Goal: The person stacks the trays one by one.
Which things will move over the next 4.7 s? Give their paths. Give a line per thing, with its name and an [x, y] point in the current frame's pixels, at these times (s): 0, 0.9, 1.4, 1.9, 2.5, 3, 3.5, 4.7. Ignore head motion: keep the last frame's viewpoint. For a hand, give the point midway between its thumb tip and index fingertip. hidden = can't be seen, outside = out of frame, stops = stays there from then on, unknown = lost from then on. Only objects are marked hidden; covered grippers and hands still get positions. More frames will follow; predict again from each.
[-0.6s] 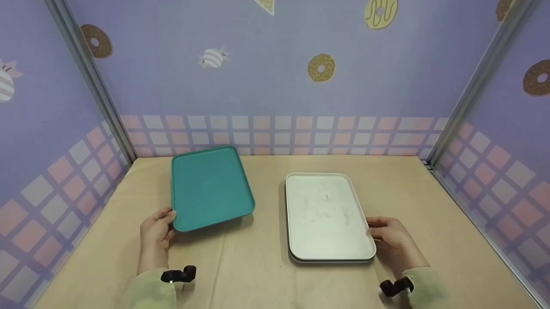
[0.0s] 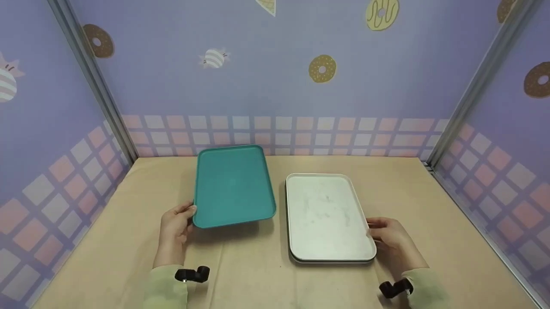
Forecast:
teal plastic tray: [233, 185] [267, 188] [293, 198] [314, 204] [329, 208] [328, 212] stops
left hand: [192, 200] [224, 199] [248, 205] [269, 213] [286, 222] stops
right hand: [362, 223] [359, 207] [343, 208] [351, 210] [364, 210] [363, 213] stops

